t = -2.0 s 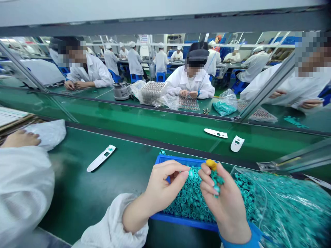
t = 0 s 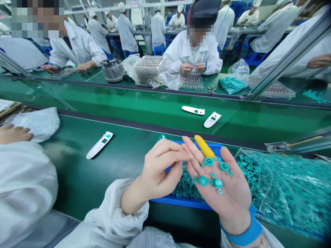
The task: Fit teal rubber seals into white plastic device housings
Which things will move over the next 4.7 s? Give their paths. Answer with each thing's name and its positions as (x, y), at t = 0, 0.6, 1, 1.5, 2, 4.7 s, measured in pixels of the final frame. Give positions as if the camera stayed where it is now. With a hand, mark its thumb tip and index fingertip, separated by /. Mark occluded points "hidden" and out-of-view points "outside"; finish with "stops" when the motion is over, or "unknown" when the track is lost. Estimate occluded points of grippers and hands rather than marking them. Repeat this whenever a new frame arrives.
white plastic housing: (193, 110) (193, 110) (193, 110) (193, 110) (193, 110) (135, 94)
white plastic housing: (212, 120) (212, 120) (212, 120) (212, 120) (212, 120) (149, 108)
handful of teal rubber seals: (213, 174) (208, 175) (207, 174) (210, 174) (219, 183) (249, 158)
left hand: (180, 159)/(193, 162) (188, 166)/(195, 166) (200, 181)/(202, 178) (201, 184)/(203, 182) (197, 179)/(196, 170) (146, 91)/(149, 89)
right hand: (220, 146)/(196, 137) (211, 148)/(189, 142) (210, 149)/(189, 142) (212, 149)/(190, 143) (202, 181)/(204, 176) (251, 136)/(232, 132)

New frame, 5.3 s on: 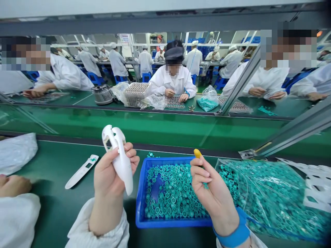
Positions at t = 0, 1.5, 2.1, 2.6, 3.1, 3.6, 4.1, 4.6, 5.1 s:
white plastic housing: (113, 152) (108, 147) (98, 151) (99, 151) (110, 149) (111, 148) (111, 147) (113, 148) (123, 146)
white plastic housing: (124, 162) (116, 153) (100, 156) (105, 155) (117, 152) (120, 151) (121, 151) (123, 151) (133, 150)
handful of teal rubber seals: hidden hidden hidden (163, 176) (173, 175) (171, 173) (173, 172) (174, 170) (180, 169)
left hand: (121, 150)/(120, 145) (122, 146)/(122, 143) (115, 139)/(123, 138) (119, 143)/(118, 141) (118, 141)/(115, 142) (114, 139)/(112, 142) (114, 139)/(113, 139) (118, 140)/(115, 143) (134, 143)/(137, 139)
right hand: (199, 157)/(200, 157) (173, 181)/(169, 172) unknown

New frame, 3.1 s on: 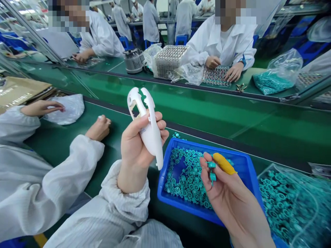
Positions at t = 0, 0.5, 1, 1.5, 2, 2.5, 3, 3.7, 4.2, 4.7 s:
white plastic housing: (143, 122) (139, 119) (140, 118) (142, 120) (159, 123) (186, 149) (210, 180) (209, 185) (201, 202) (121, 170)
white plastic housing: (155, 129) (151, 127) (152, 126) (153, 127) (174, 133) (207, 164) (234, 194) (233, 203) (228, 213) outside
handful of teal rubber seals: (212, 172) (208, 167) (212, 167) (216, 167) (226, 169) (250, 173) (254, 170) (236, 166) (238, 183) (249, 225)
left hand: (151, 113)/(147, 114) (146, 109)/(144, 114) (146, 110)/(146, 110) (150, 112)/(148, 115) (171, 119)/(174, 116) (202, 158)/(210, 138) (224, 194)/(238, 171) (230, 217)/(232, 194) outside/(225, 224) (156, 188)/(158, 178)
right hand: (215, 162)/(213, 153) (219, 158)/(211, 150) (215, 162)/(211, 153) (218, 162)/(216, 160) (229, 161)/(226, 153) (247, 175)/(251, 161) (254, 176)/(257, 173) (242, 174)/(243, 164) (240, 181)/(250, 175) (239, 213)/(262, 216)

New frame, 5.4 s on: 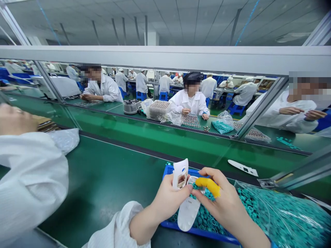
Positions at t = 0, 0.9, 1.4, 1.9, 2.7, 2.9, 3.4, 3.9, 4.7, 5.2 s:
white plastic housing: (180, 175) (189, 180) (118, 153) (145, 153) (185, 181) (183, 187) (185, 193) (189, 187) (194, 186) (147, 163)
white plastic housing: (189, 205) (194, 183) (109, 170) (110, 170) hidden hidden hidden hidden hidden hidden
handful of teal rubber seals: (195, 186) (193, 182) (115, 160) (116, 160) hidden hidden hidden hidden hidden hidden
teal rubber seal: hidden hidden hidden hidden hidden hidden (191, 174) (192, 172) (195, 175) (147, 153)
left hand: (197, 184)/(192, 183) (186, 180)/(188, 179) (119, 153)/(116, 154) (134, 142)/(139, 145) (193, 180)/(194, 173) (193, 181)/(195, 174) (196, 179)/(196, 178) (191, 173)/(195, 175) (188, 176)/(192, 170) (146, 151)/(146, 152)
right hand: (195, 188)/(198, 178) (193, 183)/(190, 180) (214, 182)/(209, 178) (196, 192)/(193, 190) (196, 174)/(189, 170) (194, 173)/(189, 170) (196, 176)/(193, 177) (193, 173)/(192, 166) (193, 177)/(185, 174) (207, 176)/(204, 166)

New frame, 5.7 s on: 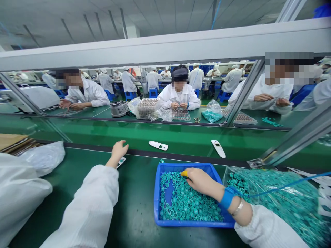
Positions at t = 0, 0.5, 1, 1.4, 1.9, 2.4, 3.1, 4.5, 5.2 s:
white plastic housing: (158, 145) (158, 144) (176, 193) (173, 199) (173, 193) (175, 184) (180, 186) (108, 187) (108, 187)
white plastic housing: (218, 149) (218, 149) (218, 149) (218, 149) (218, 149) (218, 149) (218, 149) (164, 144) (182, 169)
teal rubber seal: (130, 158) (125, 160) (121, 163) (121, 163) (121, 163) (121, 163) (121, 163) (121, 163) hidden
teal rubber seal: hidden hidden hidden (186, 174) (187, 174) (185, 173) (187, 178) hidden (124, 174)
left hand: (131, 144)/(128, 141) (159, 143)/(157, 141) (190, 177)/(194, 174) (192, 183)/(193, 174) (189, 174)/(194, 174) (185, 173)/(192, 172) (185, 178)/(192, 173) (164, 142)/(161, 139) (174, 157)/(183, 157)
right hand: (189, 180)/(183, 178) (184, 183)/(181, 182) (191, 176)/(184, 174) (193, 177)/(189, 168) (190, 174)/(185, 166) (187, 173)/(182, 164) (189, 177)/(182, 169) (179, 192)/(178, 192) (191, 173)/(190, 168)

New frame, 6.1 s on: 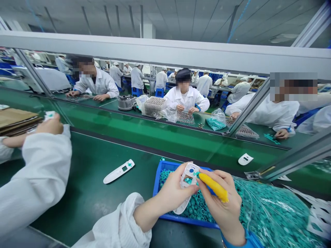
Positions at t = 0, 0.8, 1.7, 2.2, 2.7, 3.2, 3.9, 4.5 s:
white plastic housing: (187, 187) (185, 194) (182, 178) (140, 180) (141, 176) stops
white plastic housing: (246, 159) (246, 159) (246, 159) (246, 159) (246, 159) (218, 147) (180, 179) (150, 194)
teal rubber seal: (197, 174) (188, 175) (184, 171) (145, 169) stops
left hand: (199, 188)/(196, 166) (194, 176)/(198, 167) (178, 171)/(183, 162) (144, 168)/(144, 166) (174, 148)/(173, 144) (214, 153)/(211, 150) (157, 168)/(153, 167) (160, 172)/(159, 172)
right hand: (199, 178)/(200, 171) (194, 177)/(197, 165) (195, 178)/(191, 168) (184, 184)/(178, 182) (177, 191)/(179, 189) (183, 189)/(178, 186) (180, 189)/(174, 188) (179, 184)/(173, 180)

